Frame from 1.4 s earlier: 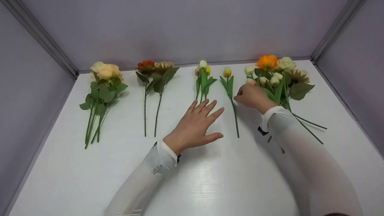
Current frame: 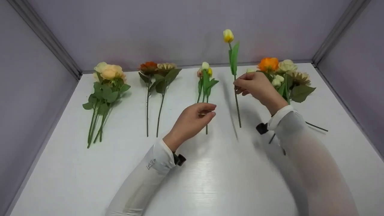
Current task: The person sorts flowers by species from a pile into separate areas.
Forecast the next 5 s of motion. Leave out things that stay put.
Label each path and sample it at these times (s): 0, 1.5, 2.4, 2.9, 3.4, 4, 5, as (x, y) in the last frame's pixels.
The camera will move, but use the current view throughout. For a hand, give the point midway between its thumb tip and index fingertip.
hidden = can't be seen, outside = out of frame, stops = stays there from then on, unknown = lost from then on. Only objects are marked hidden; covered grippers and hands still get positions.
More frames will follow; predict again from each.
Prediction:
yellow tulip: (235, 75) (201, 80) (196, 96) stops
left hand: (217, 110) (199, 107) (189, 115) (188, 109) (214, 101) (261, 132) (261, 131)
right hand: (233, 83) (244, 83) (275, 75) (291, 70) (289, 78) (283, 114) (282, 114)

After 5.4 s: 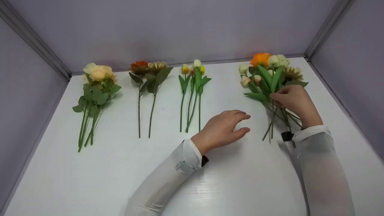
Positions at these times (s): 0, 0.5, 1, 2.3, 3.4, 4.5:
white tulip: (273, 95) (264, 80) (247, 83) (183, 89) (186, 94) (187, 94)
left hand: (249, 123) (244, 116) (239, 117) (182, 111) (184, 114) (249, 117)
right hand: (272, 98) (259, 83) (244, 89) (245, 87) (246, 88) (286, 92)

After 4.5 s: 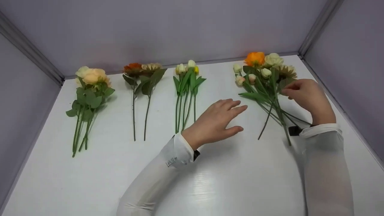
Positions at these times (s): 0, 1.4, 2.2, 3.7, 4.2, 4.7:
pink tulip: (266, 100) (266, 100) (261, 73) (210, 86) (203, 96) (204, 95)
left hand: (244, 117) (254, 135) (237, 113) (204, 116) (197, 117) (197, 114)
right hand: (280, 90) (281, 105) (261, 80) (235, 77) (242, 74) (248, 71)

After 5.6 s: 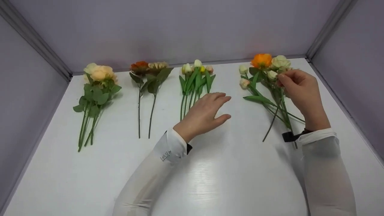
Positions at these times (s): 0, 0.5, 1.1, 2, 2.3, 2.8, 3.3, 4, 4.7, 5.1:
white tulip: (282, 101) (282, 101) (282, 101) (285, 80) (270, 72) (245, 82) (243, 83) (224, 81) (200, 91) (200, 93)
left hand: (230, 106) (249, 126) (251, 138) (245, 125) (240, 117) (237, 117) (236, 119) (218, 114) (195, 113) (197, 116)
right hand: (277, 77) (287, 100) (285, 108) (283, 85) (265, 79) (243, 88) (241, 90) (243, 86) stops

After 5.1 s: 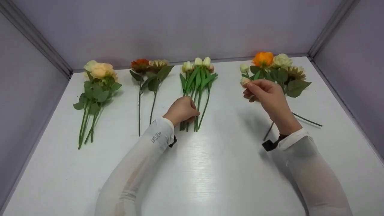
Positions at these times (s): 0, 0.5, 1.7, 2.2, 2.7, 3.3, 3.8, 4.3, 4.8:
cream and blush tulip: (269, 101) (269, 101) (269, 101) (269, 101) (276, 83) (252, 70) (224, 81) (222, 84) (199, 79)
left hand: (197, 115) (210, 99) (258, 136) (256, 135) (251, 126) (235, 112) (221, 119) (217, 120) (198, 109)
right hand: (246, 85) (271, 73) (284, 109) (282, 109) (279, 92) (248, 81) (223, 91) (220, 92) (233, 82)

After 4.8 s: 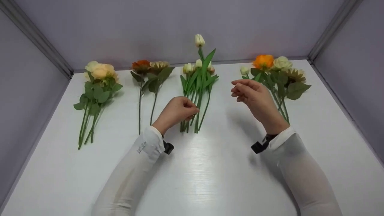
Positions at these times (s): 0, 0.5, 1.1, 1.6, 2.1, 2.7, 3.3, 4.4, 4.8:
cream and blush tulip: (200, 81) (197, 89) stops
small white tulip: (258, 96) (258, 96) (258, 96) (258, 96) (258, 96) (258, 96) (258, 96) (244, 64) (232, 68)
left hand: (199, 111) (197, 114) (194, 115) (218, 104) (248, 118) (254, 137) (251, 136) (232, 113) (223, 114)
right hand: (234, 84) (236, 84) (237, 83) (254, 74) (282, 74) (269, 109) (268, 108) (245, 84) (227, 93)

